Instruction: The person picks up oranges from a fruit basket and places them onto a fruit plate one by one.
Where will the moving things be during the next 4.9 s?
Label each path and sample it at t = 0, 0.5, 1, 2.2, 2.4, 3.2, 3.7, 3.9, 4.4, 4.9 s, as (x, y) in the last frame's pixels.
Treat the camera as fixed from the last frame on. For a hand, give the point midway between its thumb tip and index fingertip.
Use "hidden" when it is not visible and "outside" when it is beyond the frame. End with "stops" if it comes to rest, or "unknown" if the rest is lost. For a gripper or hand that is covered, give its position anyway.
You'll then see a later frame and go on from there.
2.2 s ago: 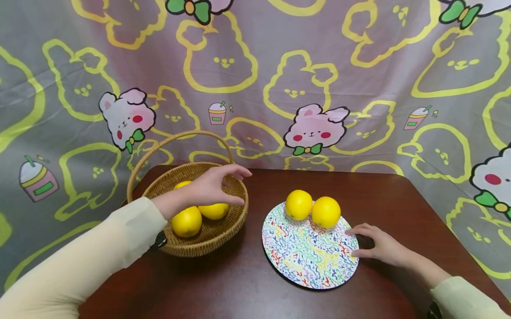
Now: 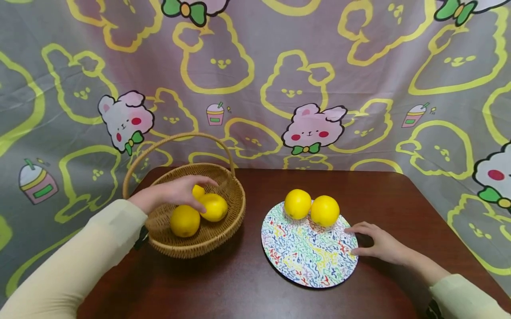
yellow orange: (213, 207) (213, 207) (213, 207) (216, 217) (217, 216) (219, 202) (218, 195) (217, 192) stops
left hand: (212, 198) (217, 197) (221, 207) (219, 219) (219, 218) (222, 204) (221, 195) (220, 193) stops

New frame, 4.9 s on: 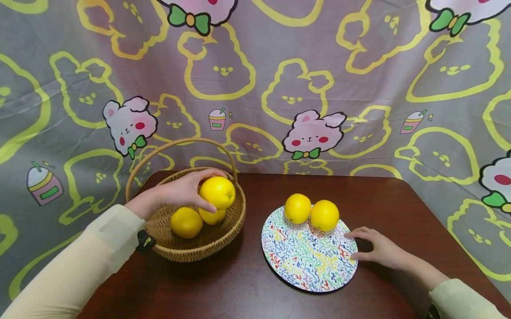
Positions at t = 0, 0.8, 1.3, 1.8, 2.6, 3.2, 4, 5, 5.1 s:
yellow orange: (217, 194) (227, 193) (239, 193) (261, 196) (281, 208) (285, 224) (282, 233) stops
left hand: (222, 193) (231, 193) (243, 194) (264, 197) (284, 213) (287, 228) (284, 235) stops

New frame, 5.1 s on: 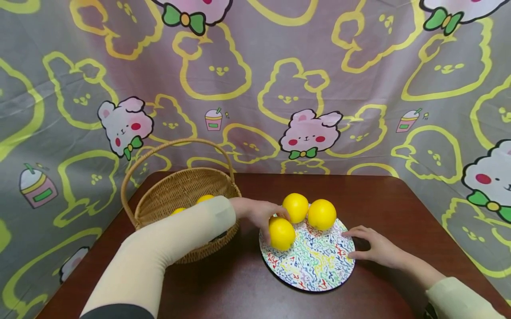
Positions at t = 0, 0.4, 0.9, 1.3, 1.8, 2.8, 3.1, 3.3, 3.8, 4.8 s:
left hand: (281, 232) (279, 227) (271, 219) (263, 214) (249, 209) (213, 199) (205, 198) (203, 199) (201, 202) (206, 208)

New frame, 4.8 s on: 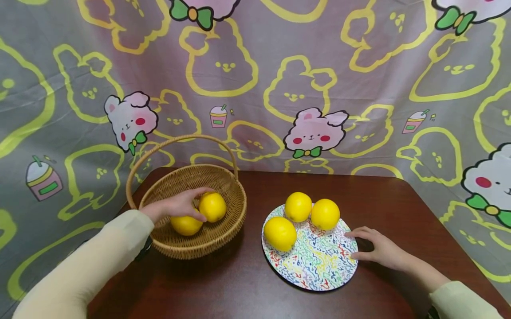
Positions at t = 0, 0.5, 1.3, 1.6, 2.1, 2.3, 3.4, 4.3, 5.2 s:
yellow orange: (212, 207) (212, 207) (213, 209) (213, 209) (213, 209) (214, 210) (216, 210) (222, 194) (219, 189)
left hand: (210, 205) (210, 208) (212, 209) (212, 210) (215, 209) (217, 210) (219, 211) (224, 197) (223, 191)

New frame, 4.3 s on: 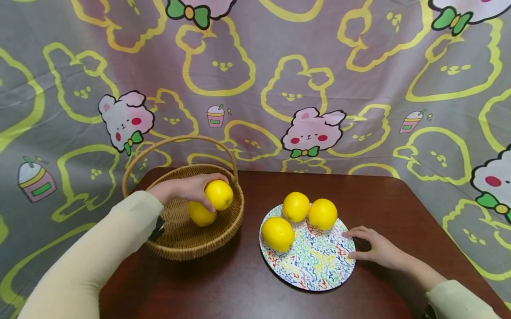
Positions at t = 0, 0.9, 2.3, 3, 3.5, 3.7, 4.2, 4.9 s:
yellow orange: (219, 195) (216, 190) (238, 192) (262, 198) (279, 208) (286, 213) (294, 212) (307, 215)
left hand: (222, 197) (220, 192) (242, 195) (266, 202) (283, 212) (289, 216) (298, 217) (310, 218)

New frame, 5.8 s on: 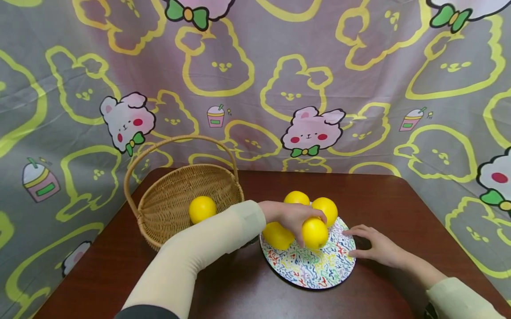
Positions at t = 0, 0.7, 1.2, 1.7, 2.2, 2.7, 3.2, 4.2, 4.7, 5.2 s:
yellow orange: (315, 233) (313, 243) stops
left hand: (316, 236) (316, 244) (314, 243) (314, 240) (305, 233) (292, 224) (280, 214) (244, 196) (229, 194) (216, 196)

